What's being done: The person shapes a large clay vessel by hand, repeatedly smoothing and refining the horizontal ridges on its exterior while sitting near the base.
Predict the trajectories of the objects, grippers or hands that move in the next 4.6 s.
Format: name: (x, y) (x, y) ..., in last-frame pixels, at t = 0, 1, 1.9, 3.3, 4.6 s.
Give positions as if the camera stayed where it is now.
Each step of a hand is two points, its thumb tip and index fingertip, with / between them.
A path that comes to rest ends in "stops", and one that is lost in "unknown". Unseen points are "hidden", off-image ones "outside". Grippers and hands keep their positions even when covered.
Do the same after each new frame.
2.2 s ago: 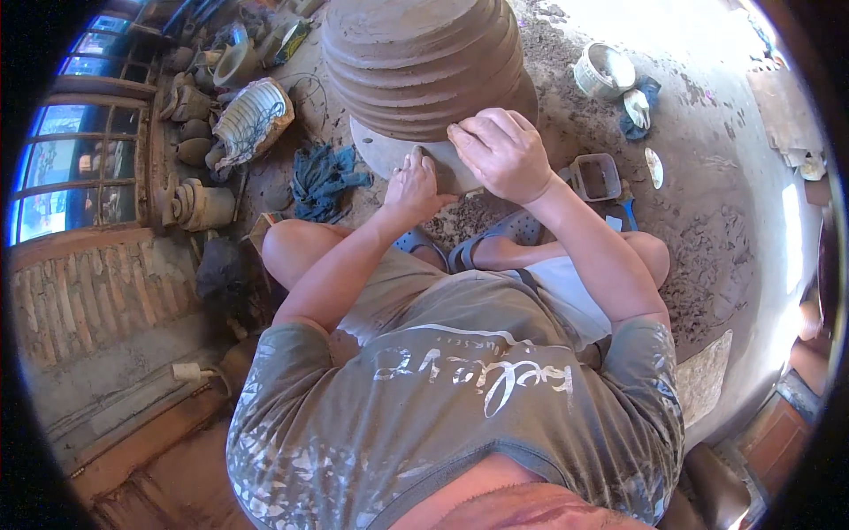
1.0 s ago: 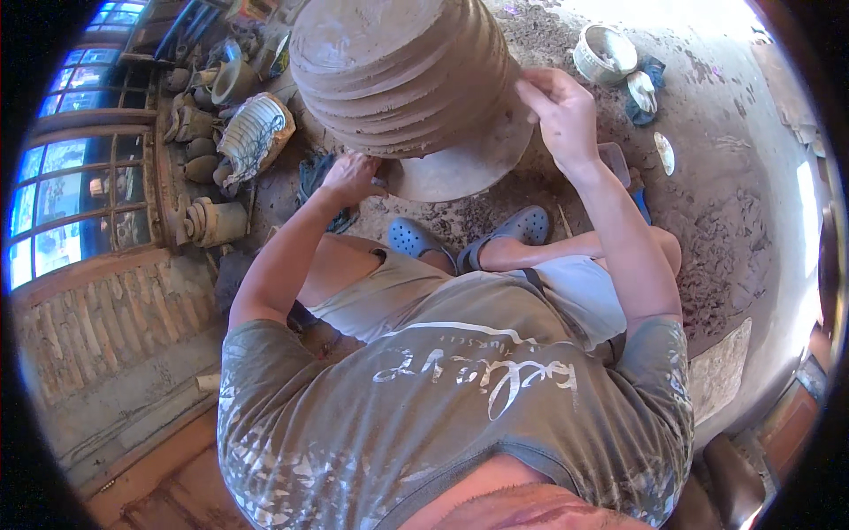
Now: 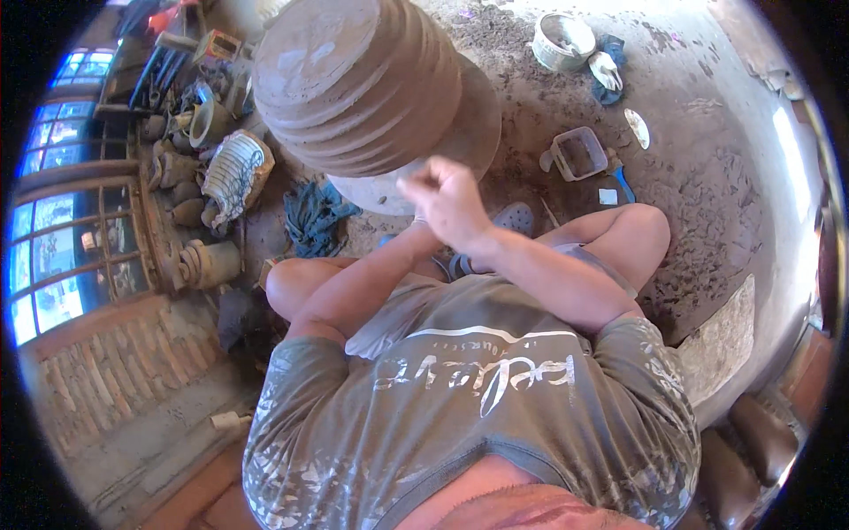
large ridged clay vessel: (358, 82) (348, 82) (348, 89) (356, 78) (378, 77)
round pottery turntable: (427, 152) (418, 161) (421, 165) (427, 156) (410, 162)
left hand: (480, 197)/(476, 184) (416, 217)/(387, 209) (375, 216)/(356, 196) (417, 197)/(440, 214) (473, 209)/(448, 187)
right hand: (409, 172)/(417, 179) (454, 125)/(455, 114) (469, 72)/(469, 60) (442, 223)/(436, 209) (425, 171)/(421, 162)

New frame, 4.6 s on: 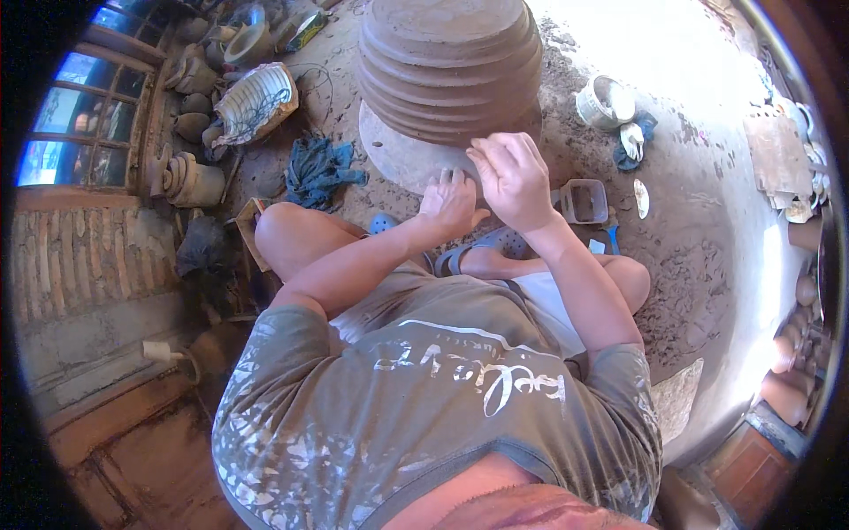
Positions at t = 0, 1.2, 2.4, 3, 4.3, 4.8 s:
large ridged clay vessel: (448, 64) (434, 73) (430, 59) (419, 61) (420, 55) (436, 55)
round pottery turntable: (440, 151) (437, 163) (459, 151) (458, 152) (457, 144) (475, 146)
left hand: (482, 214)/(466, 187) (367, 169)/(369, 166) (465, 212)/(468, 201) (397, 198)/(386, 180) (427, 199)/(414, 177) (441, 174)/(455, 211)
right hand: (476, 157)/(477, 147) (484, 149)/(477, 141) (433, 179)/(438, 158) (525, 48)/(523, 54) (461, 187)/(467, 182) (453, 213)/(455, 201)

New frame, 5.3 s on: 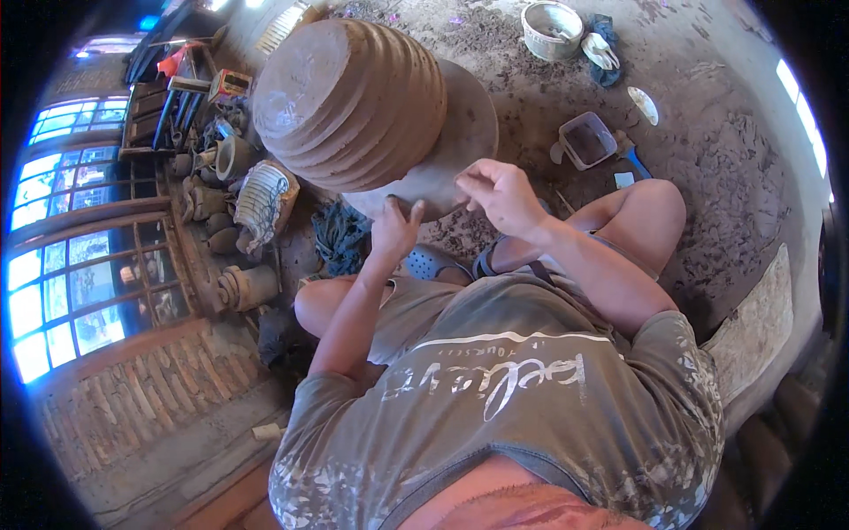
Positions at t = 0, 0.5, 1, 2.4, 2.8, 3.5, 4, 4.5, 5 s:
large ridged clay vessel: (349, 105) (362, 106) (376, 107) (368, 107) (361, 102) (347, 105) (345, 112) (353, 110) (351, 106)
round pottery turntable: (430, 162) (425, 171) (419, 182) (431, 175) (436, 161) (432, 162) (428, 175) (436, 174) (425, 172)
left hand: (423, 204)/(398, 204) (453, 213)/(413, 200) (443, 212)/(399, 193) (483, 207)/(458, 193) (498, 199)/(484, 182) (426, 225)/(403, 178) (395, 230)/(386, 189) (386, 226)/(382, 186) (418, 227)/(396, 189)
right hand: (456, 191)/(458, 188) (445, 173)/(450, 166) (407, 183)/(396, 177) (445, 97)/(453, 104) (422, 184)/(430, 187) (455, 131)/(457, 130) (436, 137)/(439, 126) (448, 103)/(461, 92) (433, 161)/(427, 126)

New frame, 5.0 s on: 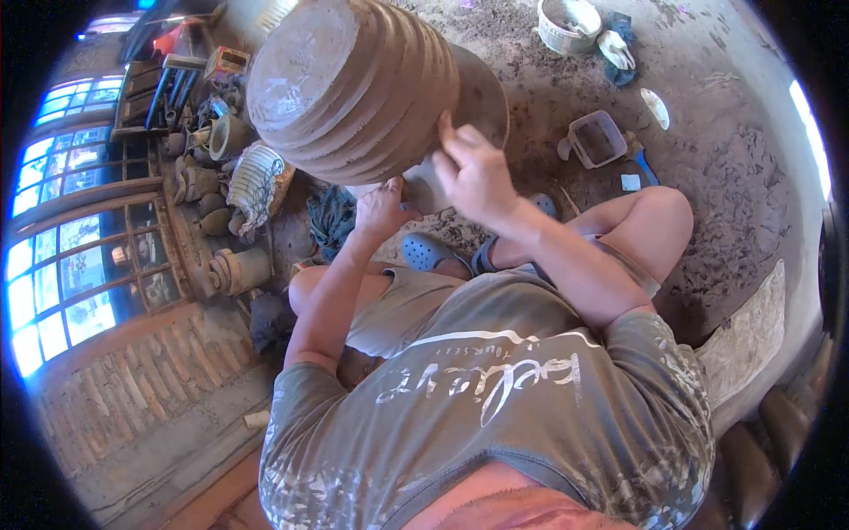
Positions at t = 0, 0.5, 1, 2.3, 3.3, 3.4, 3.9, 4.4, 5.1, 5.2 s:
round pottery turntable: (427, 162) (435, 155) (435, 155) (423, 170) (451, 128) (445, 137) (432, 153) stops
left hand: (418, 218)/(396, 177) (439, 195)/(457, 207) (460, 192)/(476, 208) (398, 222)/(376, 179) (428, 203)/(397, 179) (422, 201)/(398, 179) (430, 197)/(453, 235) (469, 193)/(482, 208) (444, 210)/(406, 175) (446, 208)/(407, 174)
right hand: (440, 155)/(436, 117) (453, 225)/(449, 205) (465, 216)/(461, 200) (438, 146)/(452, 134) (432, 168)/(434, 130) (418, 196)/(414, 164) (456, 227)/(457, 215) (477, 214)/(478, 206) (466, 181)/(462, 169) (456, 183)/(450, 172)

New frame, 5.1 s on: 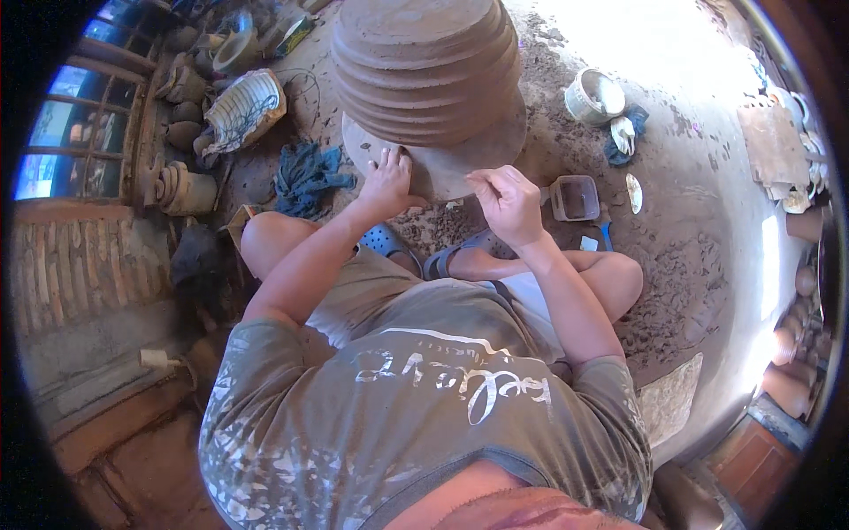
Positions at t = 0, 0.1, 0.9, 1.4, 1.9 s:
left hand: (425, 204)/(403, 159) (427, 203)/(404, 158) (406, 206)/(400, 159) (369, 192)/(376, 142) (400, 206)/(394, 163)
right hand: (475, 182)/(476, 170) (466, 179)/(466, 167) (442, 162)/(433, 150) (484, 142)/(482, 140) (511, 98)/(508, 105)

